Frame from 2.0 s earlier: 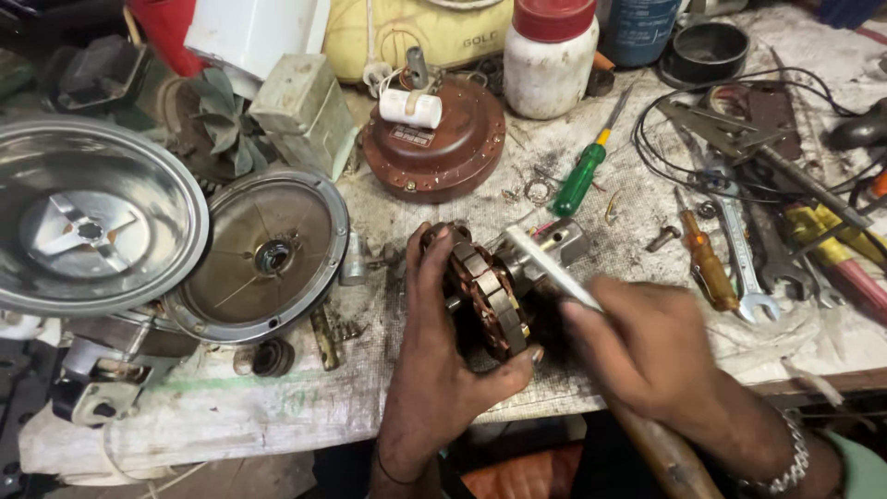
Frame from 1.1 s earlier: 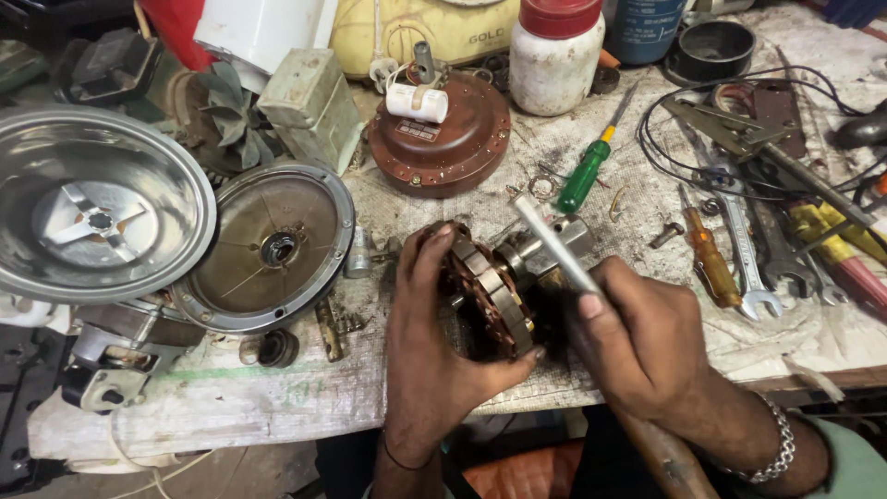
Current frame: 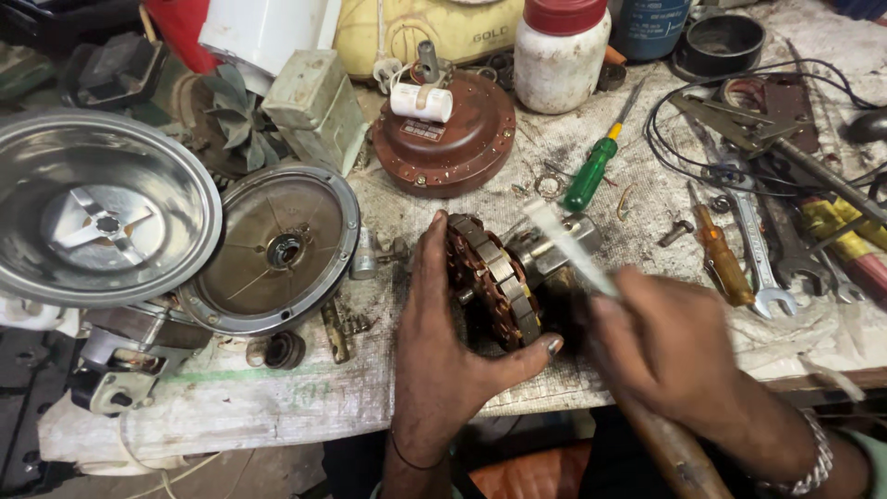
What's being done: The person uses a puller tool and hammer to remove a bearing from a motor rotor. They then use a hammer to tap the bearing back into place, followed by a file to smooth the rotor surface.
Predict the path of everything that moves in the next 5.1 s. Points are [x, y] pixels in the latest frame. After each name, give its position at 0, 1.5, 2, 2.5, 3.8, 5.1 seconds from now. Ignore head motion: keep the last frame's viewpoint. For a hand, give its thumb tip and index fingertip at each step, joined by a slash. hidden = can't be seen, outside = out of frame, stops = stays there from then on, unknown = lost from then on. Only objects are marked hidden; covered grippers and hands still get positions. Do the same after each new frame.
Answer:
silver metal rod tool: [577, 256] [595, 266] [663, 299] [703, 291] [605, 269] [603, 268]
left hand: [554, 344]/[433, 215] [553, 341]/[432, 214] [556, 343]/[433, 215] [560, 347]/[433, 216] [557, 356]/[456, 228] [543, 343]/[430, 219]
right hand: [616, 299]/[616, 311] [634, 311]/[632, 310] [617, 311]/[631, 318] [640, 319]/[642, 311] [621, 316]/[640, 334] [613, 311]/[623, 323]

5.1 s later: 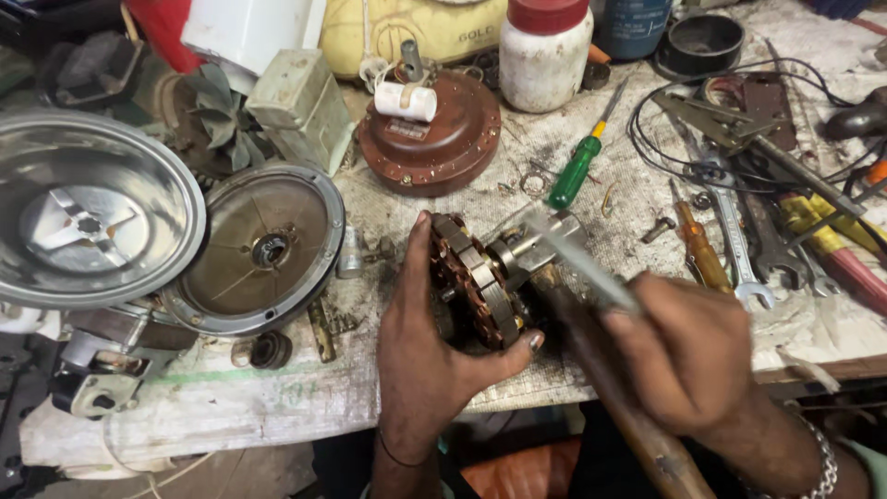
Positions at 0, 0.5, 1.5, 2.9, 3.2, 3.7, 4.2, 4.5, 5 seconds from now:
silver metal rod tool: [589, 266] [557, 279] [534, 267] [536, 267] [545, 262] [549, 269] [605, 270] [589, 269] [671, 282]
right hand: [599, 308]/[609, 320] [590, 313]/[604, 321] [587, 309]/[599, 306] [589, 308]/[603, 312] [593, 306]/[606, 319] [595, 306]/[595, 308] [594, 313]/[603, 321] [595, 310]/[603, 320] [592, 309]/[596, 311]

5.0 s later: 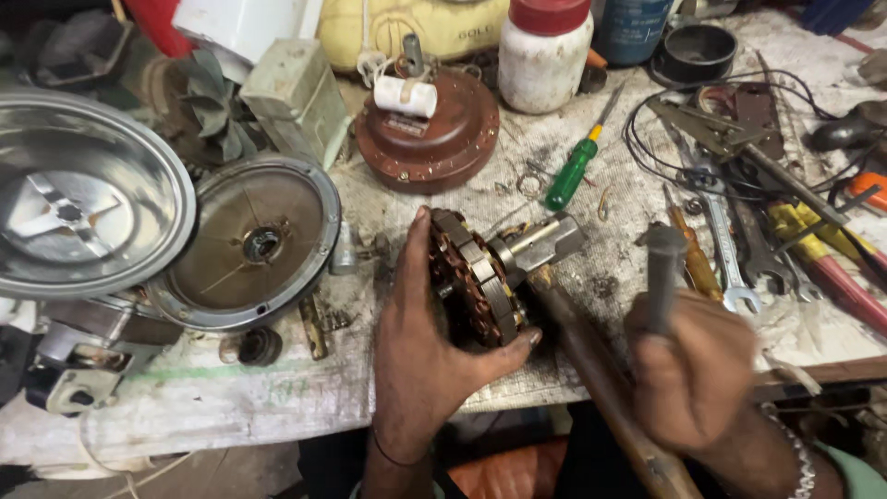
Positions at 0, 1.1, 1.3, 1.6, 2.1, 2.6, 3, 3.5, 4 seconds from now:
silver metal rod tool: [663, 284] [589, 259] [602, 276] [640, 282] [559, 269] [528, 266] [624, 275] [544, 259] [558, 279]
right hand: [584, 309]/[588, 311] [582, 307]/[590, 320] [596, 309]/[598, 321] [612, 314]/[605, 323] [594, 306]/[599, 308] [586, 314]/[599, 319] [620, 308]/[618, 315] [584, 305]/[594, 309] [587, 304]/[598, 314]

